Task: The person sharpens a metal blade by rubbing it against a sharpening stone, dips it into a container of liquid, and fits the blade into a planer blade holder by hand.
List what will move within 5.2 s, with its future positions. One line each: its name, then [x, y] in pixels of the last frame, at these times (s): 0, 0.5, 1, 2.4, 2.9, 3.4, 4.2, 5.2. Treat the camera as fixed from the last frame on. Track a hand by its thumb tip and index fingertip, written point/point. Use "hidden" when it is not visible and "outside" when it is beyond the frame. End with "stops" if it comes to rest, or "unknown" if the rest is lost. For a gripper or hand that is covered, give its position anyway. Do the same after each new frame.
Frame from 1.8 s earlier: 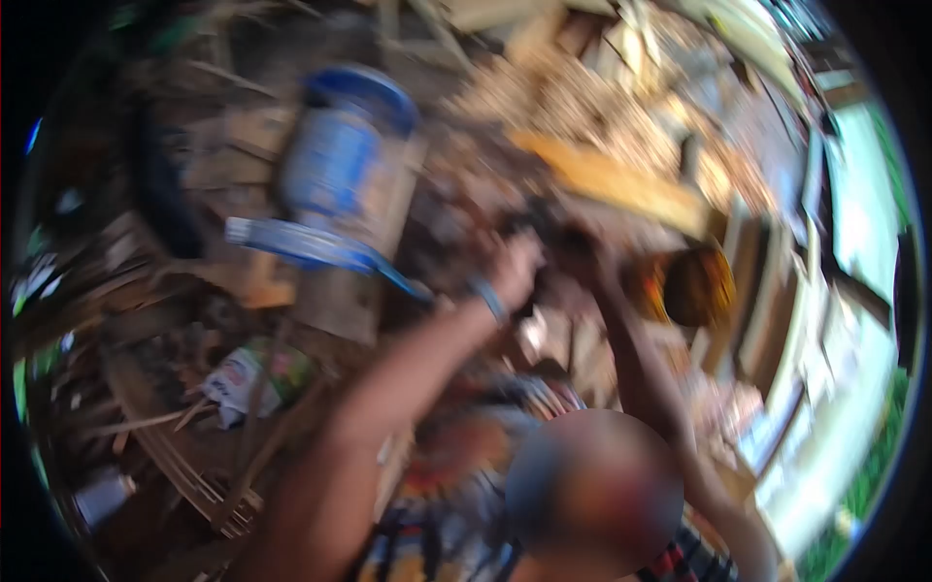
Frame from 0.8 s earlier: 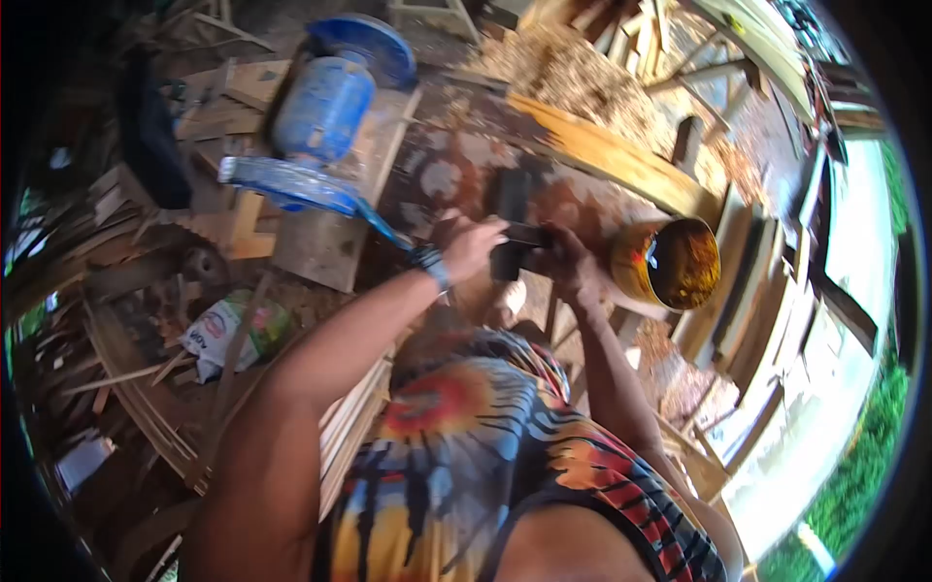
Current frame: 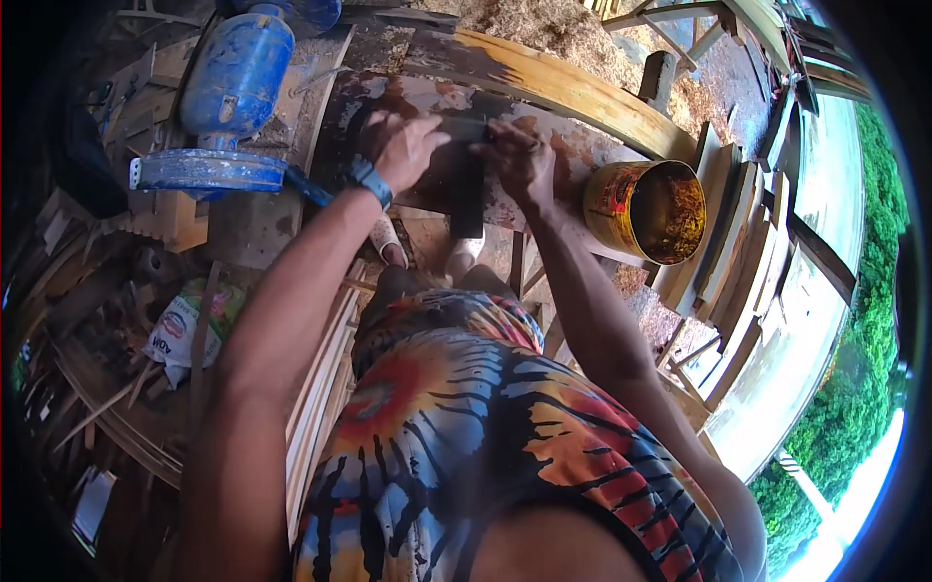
metal planer blade holder with blades: [463, 131] [453, 154] [446, 178] [480, 182] [495, 168] [502, 134] [512, 154] [512, 103]
left hand: [447, 135]/[439, 121] [446, 161]/[427, 144] [437, 187]/[418, 169] [458, 198]/[456, 176] [467, 178]/[466, 160] [472, 144]/[474, 131] [479, 159]/[482, 145] [486, 112]/[485, 101]
right hand: [476, 151]/[492, 129] [461, 173]/[481, 147] [457, 192]/[473, 164] [481, 193]/[502, 166] [484, 182]/[509, 147] [490, 155]/[512, 125] [500, 164]/[523, 138] [499, 119]/[527, 103]

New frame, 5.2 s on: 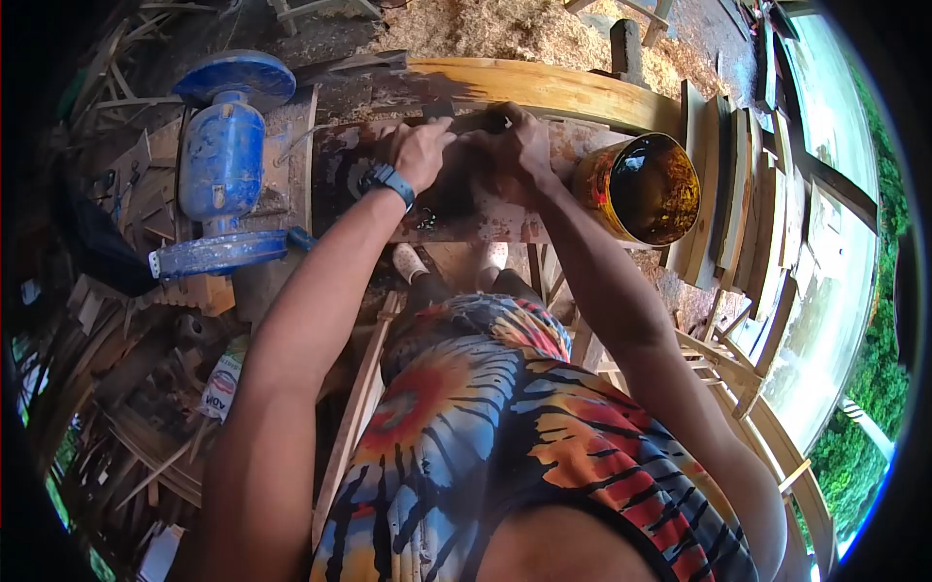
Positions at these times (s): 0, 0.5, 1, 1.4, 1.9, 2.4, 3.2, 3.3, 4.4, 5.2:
metal planer blade holder with blades: [475, 122] [468, 125] [452, 136] [437, 123] [428, 136] [430, 159] [443, 154] [445, 155] [429, 226] [463, 223]
dark rectangular sharpening stone: [447, 157] [447, 157] [447, 157] [447, 157] [447, 157] [447, 157] [438, 130] [444, 139] [453, 206] [453, 206]
left hand: [451, 138]/[449, 127] [443, 135]/[440, 124] [426, 150]/[425, 135] [412, 130]/[410, 118] [418, 147]/[398, 134] [426, 171]/[399, 163] [439, 97]/[411, 99] [457, 86]/[423, 82] [412, 245]/[401, 215] [438, 235]/[438, 215]
right hand: [466, 141]/[491, 117] [457, 138]/[485, 116] [459, 154]/[476, 130] [451, 145]/[457, 127] [433, 149]/[447, 126] [435, 177]/[445, 150] [438, 172]/[446, 147] [439, 171]/[448, 146] [450, 237]/[460, 207] [461, 238]/[482, 201]

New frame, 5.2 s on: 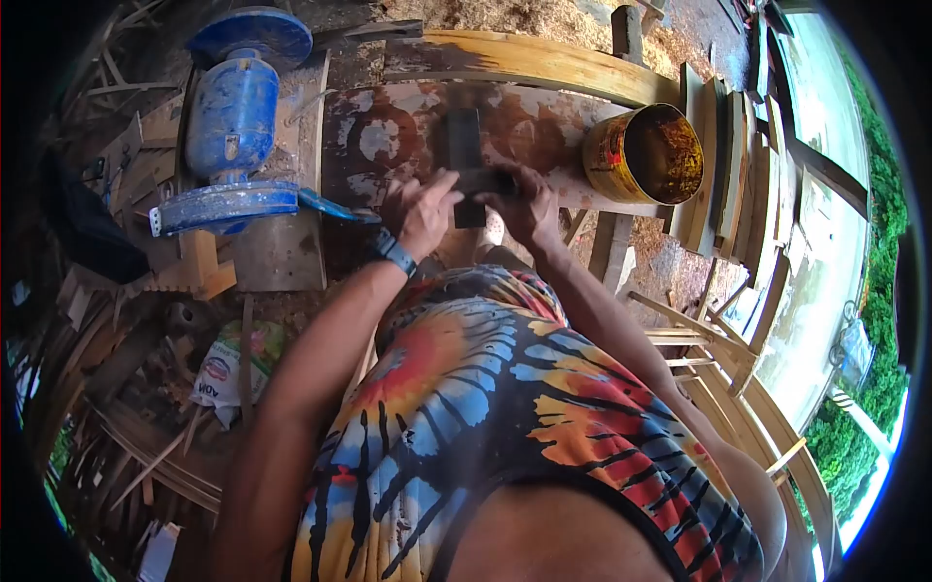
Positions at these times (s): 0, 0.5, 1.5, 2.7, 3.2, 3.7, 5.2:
metal planer blade holder with blades: [481, 182] [488, 155] [496, 121] [491, 139] [492, 125] [490, 124] [474, 183]
left hand: [456, 193]/[455, 174] [459, 162]/[466, 146] [470, 130]/[472, 116] [457, 147]/[460, 133] [468, 135]/[466, 122] [467, 140]/[465, 125] [462, 189]/[454, 169]
right hand: [479, 196]/[499, 161] [481, 170]/[500, 140] [490, 135]/[513, 115] [480, 151]/[506, 130] [486, 142]/[507, 114] [487, 139]/[503, 114] [483, 193]/[498, 165]

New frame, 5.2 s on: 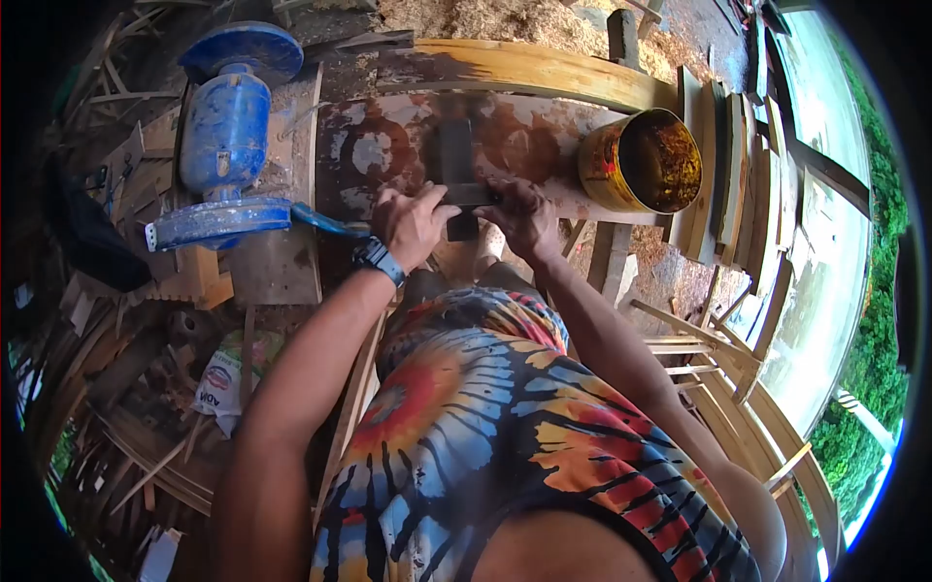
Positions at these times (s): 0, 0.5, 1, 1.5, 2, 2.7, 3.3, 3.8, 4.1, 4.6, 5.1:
metal planer blade holder with blades: [466, 195] [452, 182] [440, 153] [429, 137] [431, 144] [459, 167] [471, 141] [488, 170] [487, 132] [490, 141] [495, 140]
left hand: [454, 202]/[446, 182] [449, 193]/[430, 177] [437, 165]/[415, 158] [423, 149]/[403, 143] [426, 155]/[407, 153] [445, 184]/[437, 165] [448, 152]/[445, 135] [457, 187]/[461, 170] [465, 143]/[460, 131] [465, 151]/[463, 139] [466, 146]/[471, 124]
right hand: [476, 206]/[491, 177] [461, 199]/[479, 170] [448, 169]/[463, 144] [438, 158]/[452, 127] [438, 161]/[451, 131] [473, 182]/[486, 153] [482, 159]/[494, 126] [475, 191]/[493, 157] [478, 149]/[501, 120] [483, 156]/[502, 132] [493, 154]/[514, 133]

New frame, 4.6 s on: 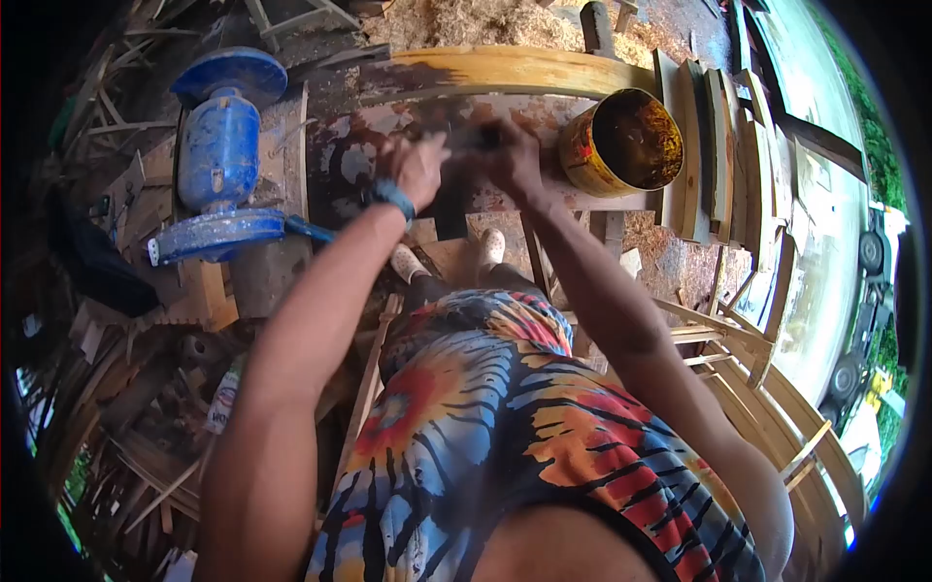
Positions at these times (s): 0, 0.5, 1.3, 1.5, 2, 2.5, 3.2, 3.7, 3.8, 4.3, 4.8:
metal planer blade holder with blades: [469, 140] [475, 139] [466, 224] [474, 215] [469, 216] [449, 222] [451, 212] [471, 217] [472, 219] [480, 243] [484, 246]
left hand: [446, 152]/[444, 141] [447, 147]/[451, 126] [428, 193]/[452, 196] [451, 188]/[480, 190] [445, 208]/[462, 162] [450, 287]/[432, 132] [456, 299]/[428, 115] [478, 311]/[442, 114] [480, 310]/[447, 116] [486, 336]/[470, 134] [489, 344]/[469, 133]
right hand: [463, 154]/[480, 129] [474, 152]/[493, 131] [490, 244]/[497, 198] [491, 253]/[496, 204] [475, 260]/[502, 187] [468, 281]/[455, 230] [474, 276]/[459, 239] [486, 285]/[483, 247] [487, 284]/[485, 247] [491, 266]/[480, 217] [495, 267]/[487, 226]

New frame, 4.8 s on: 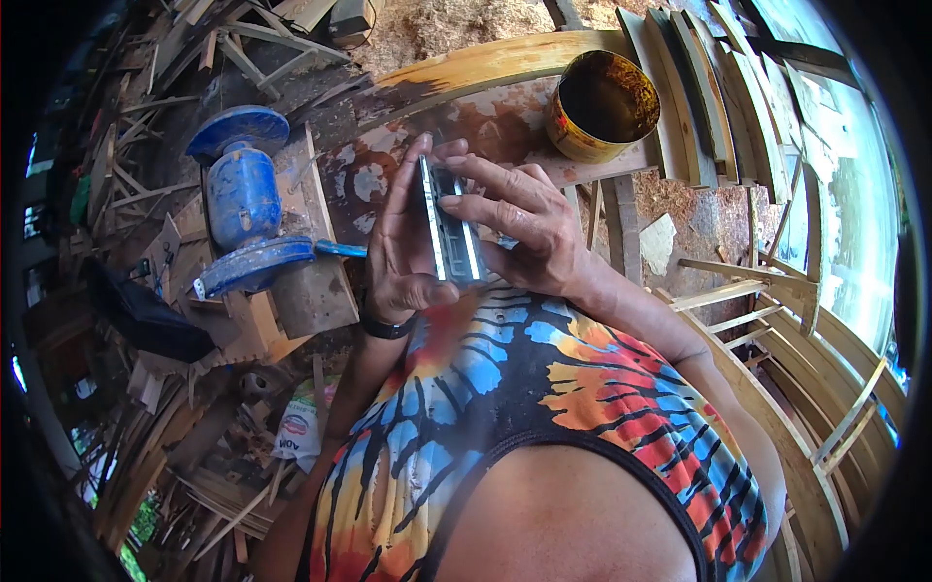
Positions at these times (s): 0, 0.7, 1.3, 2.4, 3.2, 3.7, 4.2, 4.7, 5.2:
metal planer blade holder with blades: [453, 221] [454, 231] [452, 237] [469, 229] [463, 245] [448, 249] [444, 244] [442, 240] [437, 240]
left hand: [459, 298]/[422, 133] [446, 293]/[439, 141] unknown
right hand: [478, 240]/[451, 203] [491, 228]/[471, 165] [485, 225]/[475, 166] [487, 234]/[471, 163] [482, 243]/[464, 173] [476, 236]/[454, 184] [471, 242]/[444, 186] [470, 241]/[447, 189] [465, 254]/[437, 185]

